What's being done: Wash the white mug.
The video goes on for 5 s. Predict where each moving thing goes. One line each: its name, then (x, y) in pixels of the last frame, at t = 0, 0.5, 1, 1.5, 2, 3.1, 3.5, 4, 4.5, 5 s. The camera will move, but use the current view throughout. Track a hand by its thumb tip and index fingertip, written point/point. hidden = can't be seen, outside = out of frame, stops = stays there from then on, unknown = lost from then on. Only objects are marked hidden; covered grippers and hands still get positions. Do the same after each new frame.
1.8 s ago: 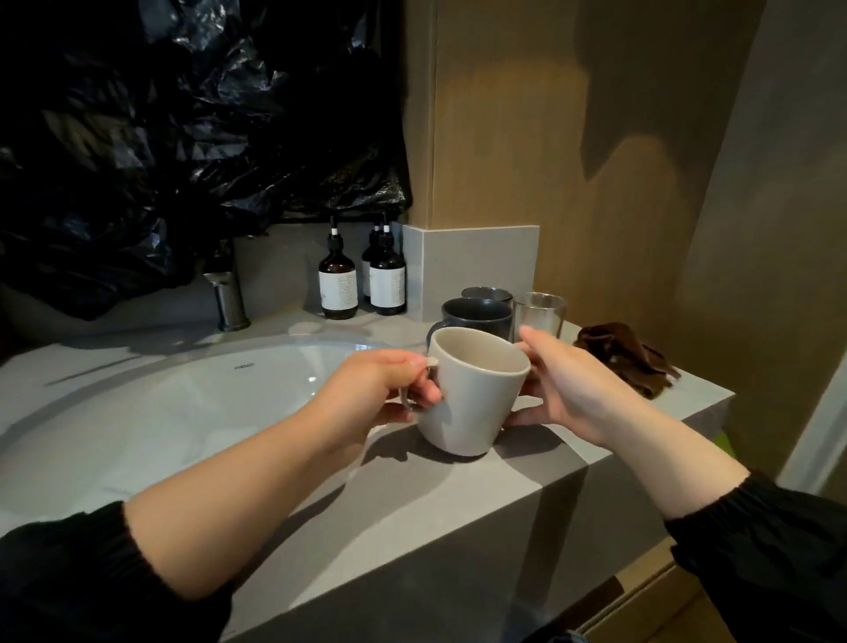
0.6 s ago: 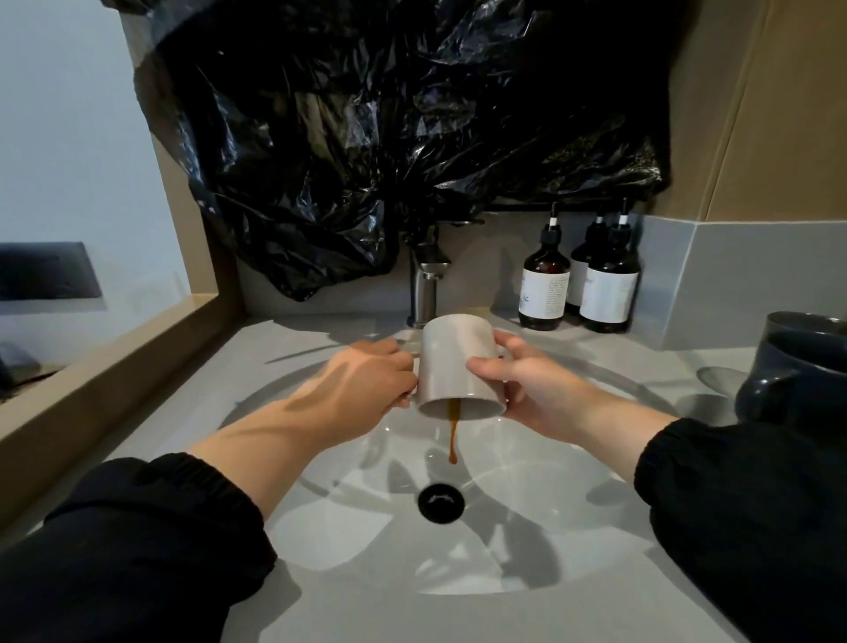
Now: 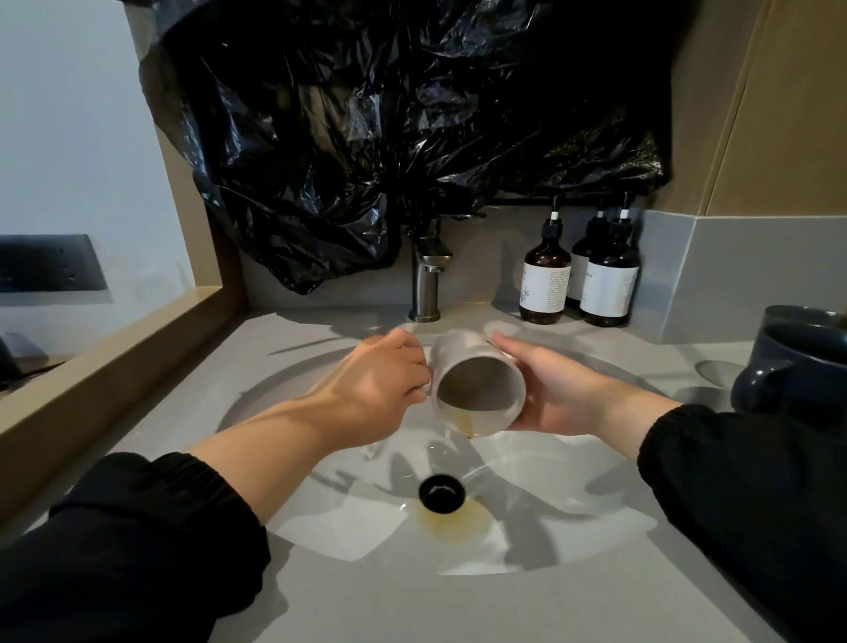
white mug: (476, 384) (433, 396) (407, 382) (400, 380) (404, 384) (455, 357) (473, 352) (442, 368) (421, 366) (420, 363)
left hand: (428, 383)/(417, 397) (402, 359)/(402, 377) (375, 347)/(379, 367) (373, 343)/(377, 364) (379, 343)/(382, 367) (409, 340)/(417, 352) (424, 342)/(429, 341) (410, 343)/(421, 341) (390, 341)/(392, 346) (397, 329)/(396, 334)
right hand: (486, 337)/(468, 369) (491, 332)/(497, 366) (456, 223)/(455, 211) (466, 208)/(453, 205) (464, 203)/(451, 202) (435, 354)/(454, 349) (458, 342)/(473, 350) (426, 369)/(442, 351) (437, 331)/(437, 349) (428, 326)/(424, 353)

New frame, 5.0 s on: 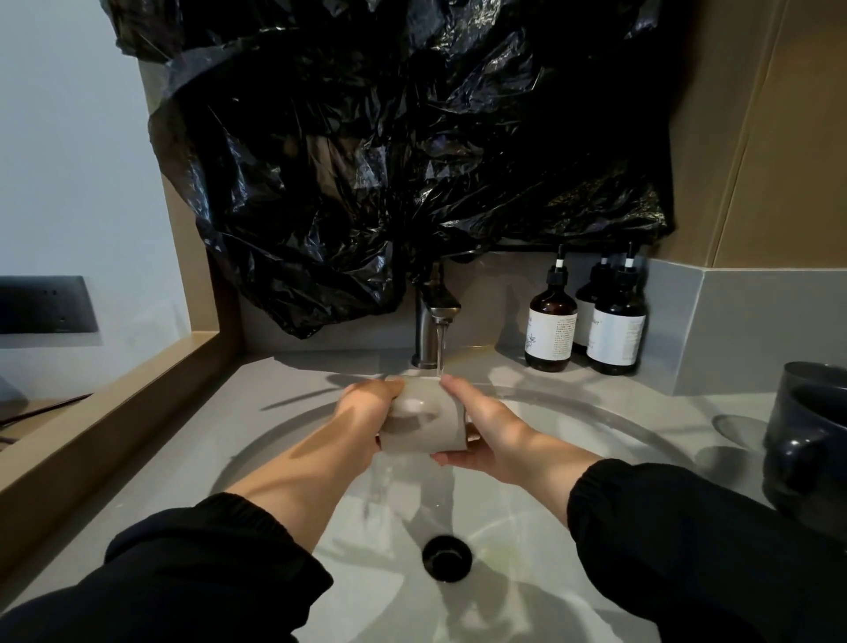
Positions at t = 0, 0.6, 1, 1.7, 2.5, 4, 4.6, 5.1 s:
white mug: (425, 415) (439, 420) (460, 423) (453, 423) (430, 423) (435, 422) (450, 406) (451, 415)
left hand: (402, 379)/(400, 383) (406, 376)/(419, 383) (426, 395)/(436, 395) (427, 387)/(428, 375) (389, 377)/(391, 388) (387, 389)/(395, 405) (414, 372)/(416, 391) (421, 381)/(419, 393)
right hand: (435, 377)/(430, 404) (452, 386)/(453, 402) (470, 389)/(469, 416) (459, 382)/(463, 411) (433, 395)/(436, 398) (430, 406)/(443, 386) (461, 368)/(459, 413) (464, 369)/(465, 441)

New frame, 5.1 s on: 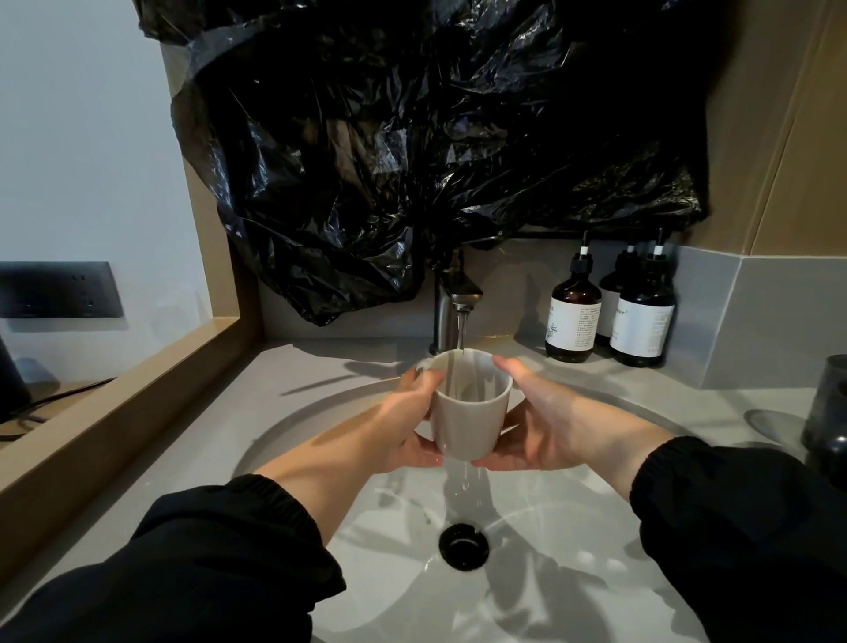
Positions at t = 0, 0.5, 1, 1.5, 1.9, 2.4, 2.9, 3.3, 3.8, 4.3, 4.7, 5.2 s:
white mug: (468, 404) (469, 424) (484, 414) (460, 417) (463, 450) (459, 406) (482, 394) (500, 389) (452, 398) (450, 385) (469, 374) (444, 376)
left hand: (439, 369)/(436, 381) (438, 376)/(444, 403) (453, 384)/(454, 389) (424, 361)/(444, 402) (426, 394)/(438, 418) (403, 381)/(424, 392) (429, 382)/(439, 386) (456, 397)/(459, 375) (409, 377)/(420, 391) (408, 381)/(424, 395) (418, 373)/(427, 391) (394, 383)/(406, 401)
right hand: (483, 358)/(482, 430) (485, 381)/(476, 424) (498, 374)/(494, 415) (469, 366)/(464, 402) (449, 416)/(453, 380) (465, 371)/(479, 380) (464, 389)/(488, 371) (487, 396)/(504, 361) (437, 410)/(461, 364) (434, 372)/(456, 363) (457, 355)/(475, 365) (431, 363)/(449, 359)

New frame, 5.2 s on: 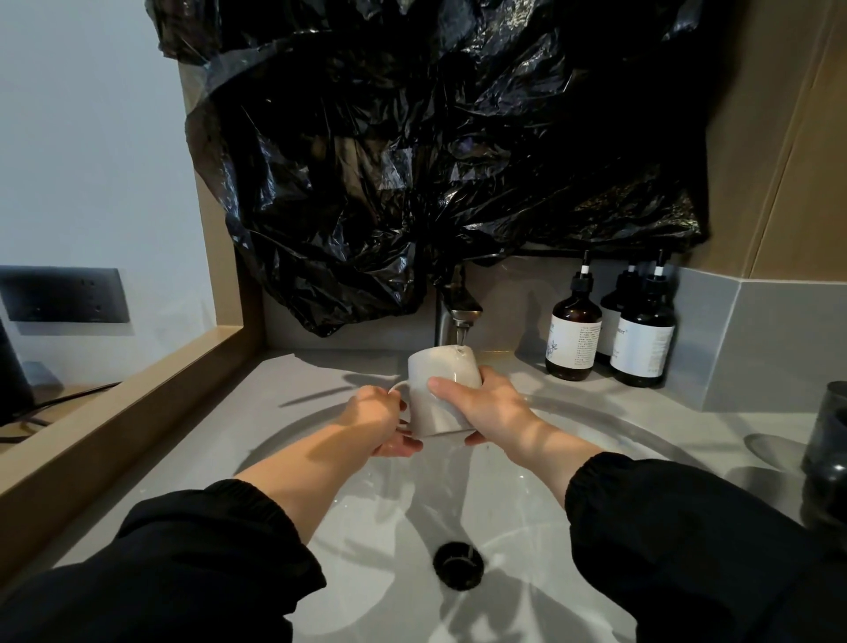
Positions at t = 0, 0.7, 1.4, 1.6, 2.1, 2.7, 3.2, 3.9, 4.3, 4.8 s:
white mug: (443, 391) (470, 402) (481, 406) (495, 397) (473, 419) (429, 410) (470, 405) (493, 406) (503, 388) (461, 401)
left hand: (394, 397)/(405, 414) (424, 386)/(426, 408) (440, 384)/(446, 397) (438, 383)/(452, 376) (442, 409)/(438, 431) (397, 411)/(389, 432) (436, 404)/(432, 428) (442, 383)/(445, 363) (456, 365)/(468, 394) (423, 372)/(423, 390)
right hand: (430, 378)/(449, 373) (461, 404)/(471, 376) (507, 372)/(488, 417) (522, 372)/(503, 414) (492, 380)/(487, 416) (440, 371)/(428, 400) (494, 354)/(464, 390) (478, 389)/(480, 404) (503, 390)/(493, 377) (462, 380)/(459, 371)

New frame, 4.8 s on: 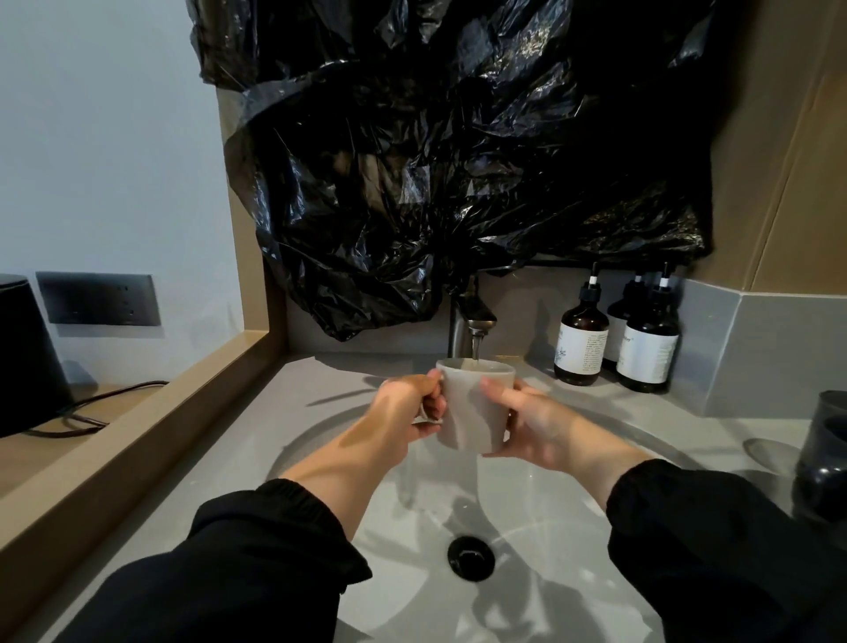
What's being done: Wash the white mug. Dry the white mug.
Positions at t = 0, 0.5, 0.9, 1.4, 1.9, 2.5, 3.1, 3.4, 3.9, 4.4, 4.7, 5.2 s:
white mug: (474, 404) (478, 413) (488, 412) (475, 410) (559, 442) (658, 450) (613, 463) (530, 464) (466, 471) (474, 464) (471, 471) (476, 463)
brown cloth: hidden hidden hidden hidden outside outside outside (621, 446) (491, 432) (491, 430) (501, 437) (508, 433)
left hand: (438, 377)/(439, 394) (446, 387)/(449, 413) (462, 402)/(461, 432) (449, 439)/(456, 453) (538, 423)/(540, 451) (620, 423)/(639, 448) (574, 421)/(573, 438) (485, 415)/(488, 441) (436, 424)/(438, 447) (453, 412)/(457, 438) (459, 435)/(457, 459) (432, 420)/(439, 438)
right hand: (476, 385)/(472, 376) (501, 359)/(483, 384) (499, 269)/(509, 246) (505, 287)/(508, 273) (619, 408)/(606, 368) outside outside (598, 454)/(584, 369) (506, 436)/(477, 427) (512, 442)/(477, 436) (530, 451)/(487, 450) (532, 443)/(493, 429)

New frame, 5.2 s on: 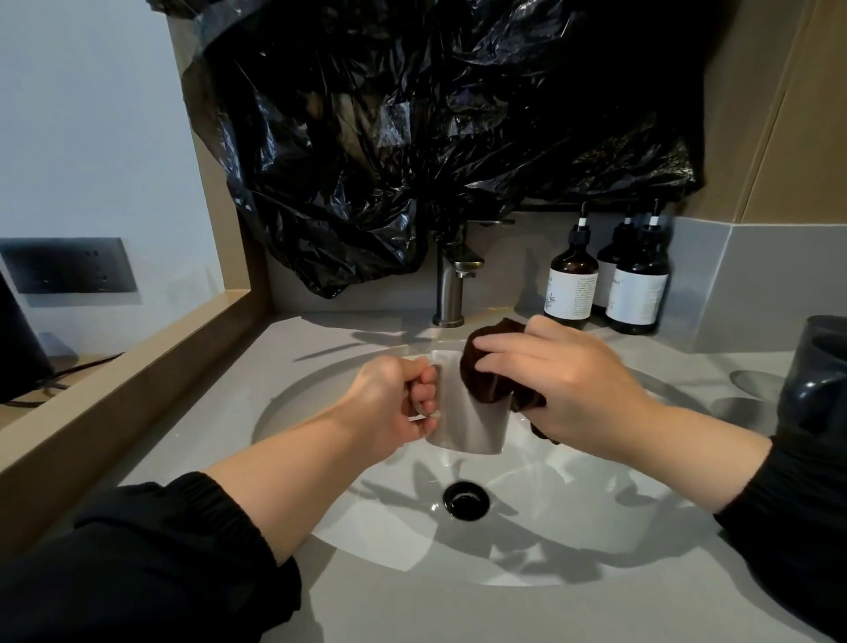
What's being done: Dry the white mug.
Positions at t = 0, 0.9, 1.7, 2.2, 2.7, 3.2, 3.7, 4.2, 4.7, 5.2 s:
white mug: (468, 403) (468, 403) (459, 380) (465, 384) (454, 371) (463, 380) (480, 422) (489, 397) (486, 374) (477, 360)
brown cloth: (499, 367) (477, 385) (479, 390) (492, 414) (514, 428) (562, 408) (588, 468) (587, 465) (581, 361) (536, 367)
left hand: (422, 364)/(430, 378) (427, 363)/(430, 376) (410, 354)/(411, 368) (416, 357)/(418, 370) (402, 351)/(402, 364) (400, 352)/(398, 365) (431, 367)/(424, 386) (472, 361)/(471, 378) (489, 364)/(473, 382) (480, 344)/(482, 363)
right hand: (523, 378)/(484, 368) (491, 394)/(467, 397) (488, 433)/(460, 380) (483, 399)/(462, 399) (508, 390)/(471, 392) (544, 354)/(514, 332) (519, 426)/(515, 405) (525, 389)/(538, 393) (555, 285)/(577, 265) (511, 344)/(492, 307)

